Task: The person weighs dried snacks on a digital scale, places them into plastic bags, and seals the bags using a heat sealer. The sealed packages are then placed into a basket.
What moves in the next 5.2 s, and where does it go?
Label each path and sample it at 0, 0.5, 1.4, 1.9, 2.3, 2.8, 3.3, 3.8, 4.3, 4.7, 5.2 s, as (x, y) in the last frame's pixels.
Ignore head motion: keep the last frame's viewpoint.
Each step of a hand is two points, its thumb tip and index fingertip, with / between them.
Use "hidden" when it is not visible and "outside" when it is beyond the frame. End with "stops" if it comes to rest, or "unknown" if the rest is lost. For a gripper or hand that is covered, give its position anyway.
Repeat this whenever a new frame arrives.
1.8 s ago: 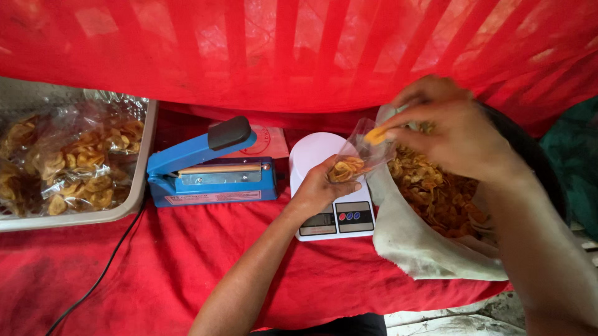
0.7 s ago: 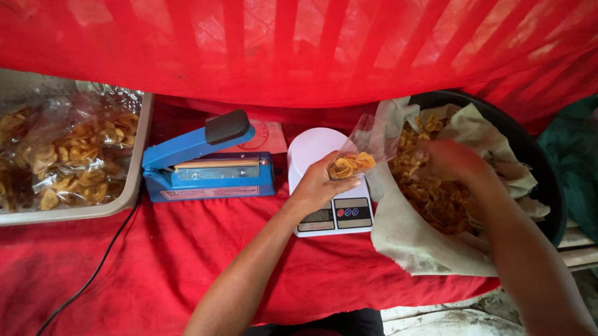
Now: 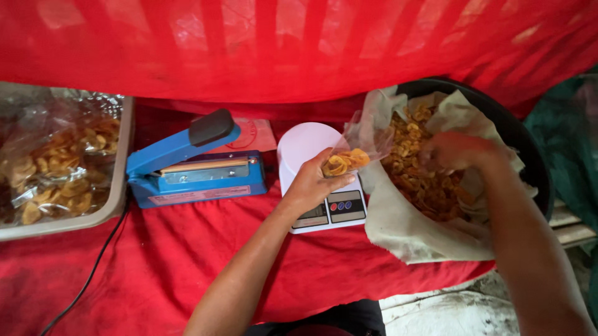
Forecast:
small clear plastic bag of chips: (352, 155) (356, 155) (356, 157) (355, 157) (358, 154) (356, 153) (355, 154) (356, 155) (357, 153) (349, 153) (340, 131)
handful of yellow chips: hidden (425, 131) hidden hidden hidden hidden (420, 123) (408, 139) (429, 105) (360, 127) hidden
left hand: (354, 179)/(350, 155) (356, 181)/(352, 153) (355, 181)/(353, 155) (357, 180)/(355, 155) (359, 178)/(355, 152) (357, 178)/(352, 153) (356, 178)/(351, 153) (356, 179)/(349, 156) (359, 180)/(355, 155) (357, 178)/(354, 156) (280, 128)/(289, 115)
right hand: (427, 170)/(430, 167) (442, 137)/(438, 129) (429, 200)/(432, 174) (428, 147)/(430, 121) (413, 192)/(435, 146) (417, 123)/(414, 105) (417, 135)/(412, 117) (412, 154)/(406, 129) (426, 111)/(420, 97) (361, 137)/(346, 115) (356, 114)/(354, 104)

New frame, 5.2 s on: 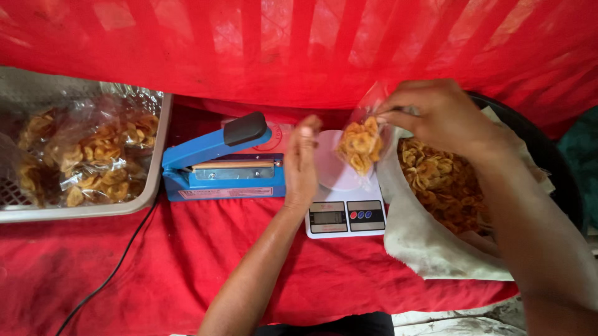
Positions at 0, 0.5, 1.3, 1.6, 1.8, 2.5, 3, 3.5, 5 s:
small clear plastic bag of chips: (363, 138) (340, 154) (346, 150) (346, 150) (346, 150) (364, 137) (354, 141) (366, 137) (348, 123)
left hand: (304, 132)/(314, 120) (303, 133)/(297, 115) (308, 134)/(306, 118) (310, 134)/(308, 119) (310, 135)/(308, 120) (320, 139)/(308, 115) (356, 163)/(347, 132) (330, 147)/(298, 110) (338, 156)/(316, 113)
right hand: (380, 123)/(379, 113) (360, 189)/(342, 180) (394, 120)/(405, 102) (400, 115)/(410, 105) (396, 117)/(405, 110) (390, 112)/(381, 105) (388, 130)/(382, 118) (386, 110)/(387, 101) (386, 110)/(388, 108)

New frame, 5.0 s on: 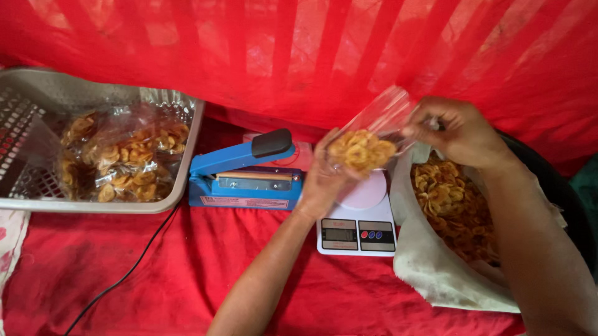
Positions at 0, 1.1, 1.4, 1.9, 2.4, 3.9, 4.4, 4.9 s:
small clear plastic bag of chips: (367, 143) (362, 160) (357, 159) (359, 156) (366, 180) (262, 179) (258, 182) (258, 182)
left hand: (356, 174)/(338, 132) (342, 151)/(349, 139) (333, 149)/(346, 146) (340, 149)/(346, 140) (352, 170)/(367, 147) (275, 209)/(236, 190) (269, 209)/(226, 192) (271, 207)/(228, 193)
right hand: (404, 133)/(406, 132) (384, 145)/(377, 129) (386, 135)/(381, 139) (382, 138)/(371, 141) (376, 153)/(365, 153) (244, 146)/(240, 146) (227, 144)/(232, 146) (227, 139)/(232, 144)

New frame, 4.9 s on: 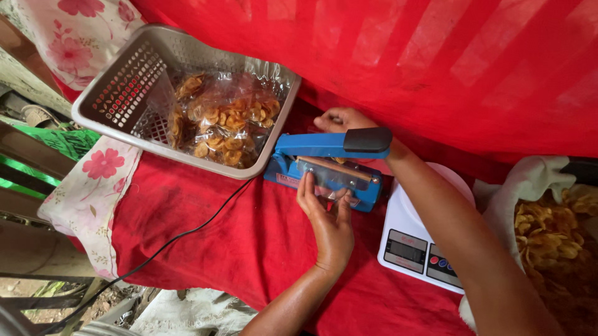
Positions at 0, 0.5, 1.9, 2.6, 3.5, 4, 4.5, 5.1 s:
left hand: (345, 196)/(309, 173) (344, 198)/(308, 174) (346, 198)/(311, 174) (344, 193)/(326, 176) (343, 193)/(328, 176) (342, 193)/(331, 180) stops
right hand: (318, 122)/(320, 129) (337, 122)/(322, 109) (346, 161)/(326, 147) stops

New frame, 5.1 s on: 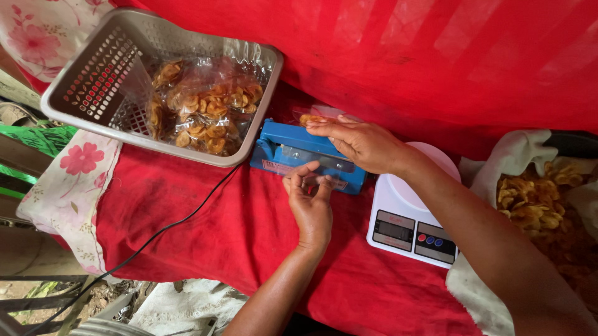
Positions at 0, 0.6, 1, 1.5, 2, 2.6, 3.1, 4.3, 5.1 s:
small clear plastic bag of chips: (320, 156) (318, 156) (318, 156) (318, 156) (318, 156) (318, 157) (321, 148) (325, 139) (432, 85)
blue heat sealer: (309, 156) (308, 156) (307, 157) (308, 156) (307, 157) (307, 158) (318, 146) stops
left hand: (330, 177)/(319, 165) (327, 177)/(318, 162) (327, 176)/(317, 162) (328, 177)/(312, 158) (328, 177)/(310, 159) (326, 179)/(308, 159) (327, 178)/(309, 160) (329, 181)/(310, 163) (418, 143)/(379, 100)
right hand: (330, 142)/(309, 130) (331, 141)/(310, 129) (332, 142)/(310, 128) (331, 141)/(310, 128) (330, 141)/(309, 128) (327, 140)/(307, 127) (337, 114)/(328, 113) (345, 116)/(332, 96) (441, 109)/(438, 77)

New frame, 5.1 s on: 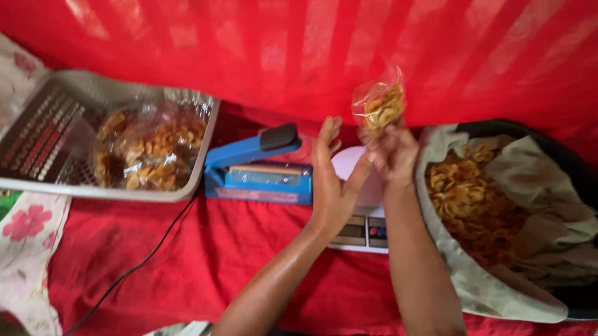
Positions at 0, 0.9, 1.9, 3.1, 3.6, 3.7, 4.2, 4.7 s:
small clear plastic bag of chips: (381, 105) (408, 106) (406, 110) (404, 133) (328, 161) (318, 162) (297, 165) (294, 167)
left hand: (369, 158)/(329, 122) (404, 107)/(401, 105) (404, 110)/(402, 108) (374, 160)/(403, 134) (321, 182)/(319, 177) (313, 183)/(311, 177) (294, 187)/(293, 182) (295, 188)/(292, 183)
right hand: (391, 126)/(386, 98) (420, 108)/(414, 99) (426, 103)/(420, 102) (410, 105)/(402, 103) (317, 117)/(319, 124) (301, 121)/(304, 127) (276, 130)/(277, 132) (292, 85)/(286, 81)

